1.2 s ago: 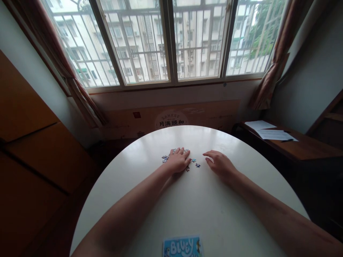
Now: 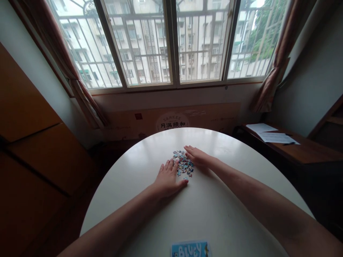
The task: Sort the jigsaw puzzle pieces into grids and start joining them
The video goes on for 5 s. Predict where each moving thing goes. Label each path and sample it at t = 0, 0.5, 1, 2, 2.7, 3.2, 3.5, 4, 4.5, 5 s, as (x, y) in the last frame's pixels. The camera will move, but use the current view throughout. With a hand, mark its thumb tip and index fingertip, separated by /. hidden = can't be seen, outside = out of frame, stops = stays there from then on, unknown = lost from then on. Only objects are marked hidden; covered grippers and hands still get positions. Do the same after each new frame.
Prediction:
pile of jigsaw puzzle pieces: (183, 164) (183, 167) (184, 169) (185, 172) (183, 173) (185, 174) (181, 172) (181, 174) (179, 177) (185, 175)
left hand: (188, 180)/(178, 161) (174, 160)/(170, 152) (181, 168)/(178, 158) (172, 165)/(175, 161) (164, 170)/(169, 164) (170, 169)/(173, 163) (173, 168)/(173, 160) (173, 169)/(171, 160) (179, 186)/(173, 164) (186, 188)/(181, 163)
right hand: (186, 155)/(184, 148) (193, 172)/(191, 159) (188, 169)/(187, 158) (199, 169)/(192, 167) (187, 165)/(185, 165) (194, 176)/(191, 165) (186, 180)/(186, 165) (184, 167)/(183, 157) (179, 164)/(173, 156) (198, 177)/(192, 166)

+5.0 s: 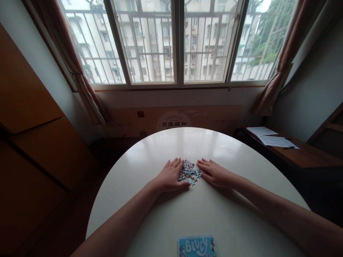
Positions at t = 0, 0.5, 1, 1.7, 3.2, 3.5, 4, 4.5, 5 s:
pile of jigsaw puzzle pieces: (189, 173) (187, 171) (187, 170) (187, 171) (180, 171) (180, 173) stops
left hand: (190, 185)/(185, 161) (189, 181)/(185, 161) (192, 182)/(191, 164) (186, 173)/(190, 163) (168, 157)/(174, 150) (174, 159)/(180, 151) (174, 167)/(177, 166) (175, 178)/(178, 176) (176, 177)/(176, 176)
right hand: (202, 176)/(196, 164) (203, 172)/(198, 165) (199, 178)/(190, 174) (192, 176)/(190, 173) (192, 159)/(186, 159) (189, 161)/(181, 161) (192, 158)/(186, 157) stops

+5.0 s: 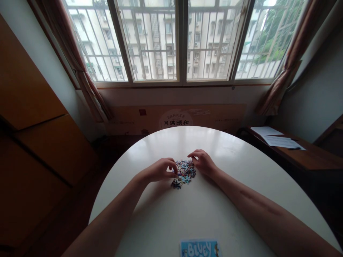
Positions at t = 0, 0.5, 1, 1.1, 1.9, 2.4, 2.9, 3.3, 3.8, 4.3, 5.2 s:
left hand: (178, 177)/(177, 176) (176, 176)/(179, 177) (174, 179)/(170, 178) (175, 177)/(171, 175) (172, 175)/(175, 167) (173, 172)/(175, 162) (174, 170)/(177, 164) (178, 167)/(180, 166) (177, 162)/(178, 164) (180, 168)/(181, 169) (172, 167)/(166, 171)
right hand: (193, 158)/(188, 158) (194, 157)/(188, 158) (189, 160)/(184, 158) (186, 164)/(182, 158) (179, 184)/(173, 163) (182, 168)/(180, 156) (184, 164)/(180, 156) (186, 162)/(181, 161) (186, 161)/(181, 160) (187, 160)/(183, 161) (185, 163)/(185, 163)

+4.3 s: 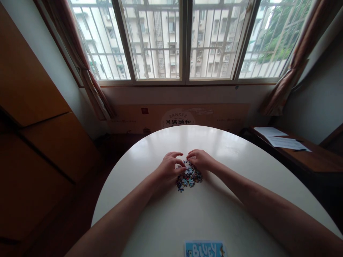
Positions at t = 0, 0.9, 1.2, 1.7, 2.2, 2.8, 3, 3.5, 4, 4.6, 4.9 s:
single jigsaw puzzle piece: hidden (181, 190) (181, 190) (182, 192) (191, 193) (196, 194) (198, 197) (189, 168) hidden hidden hidden
left hand: (184, 167)/(184, 167) (175, 165)/(169, 170) (177, 179)/(165, 177) (177, 185)/(167, 180) (176, 183)/(165, 179) (178, 184)/(175, 180) (178, 184)/(176, 180) (175, 183)/(174, 182) (173, 184)/(175, 181) (178, 165)/(182, 159) (182, 183)/(181, 159)
right hand: (190, 159)/(186, 160) (188, 162)/(188, 162) (192, 166)/(191, 165) (191, 198)/(185, 197) (194, 198)/(190, 196) (201, 199)/(195, 196) (203, 198)/(198, 197) (191, 168)/(189, 167) (198, 164)/(196, 165) (197, 164)/(194, 162) (196, 185)/(192, 159)

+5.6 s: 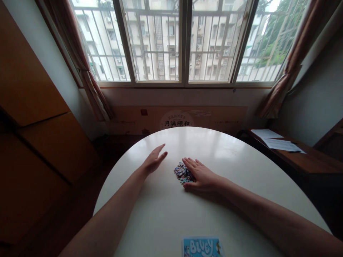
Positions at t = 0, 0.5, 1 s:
pile of jigsaw puzzle pieces: (184, 173) (177, 173) (151, 173)
left hand: (167, 152)/(165, 145) (110, 147)/(119, 145) (101, 151)/(113, 150)
right hand: (183, 187)/(182, 160) (174, 187)/(169, 165) (145, 186)/(141, 165)

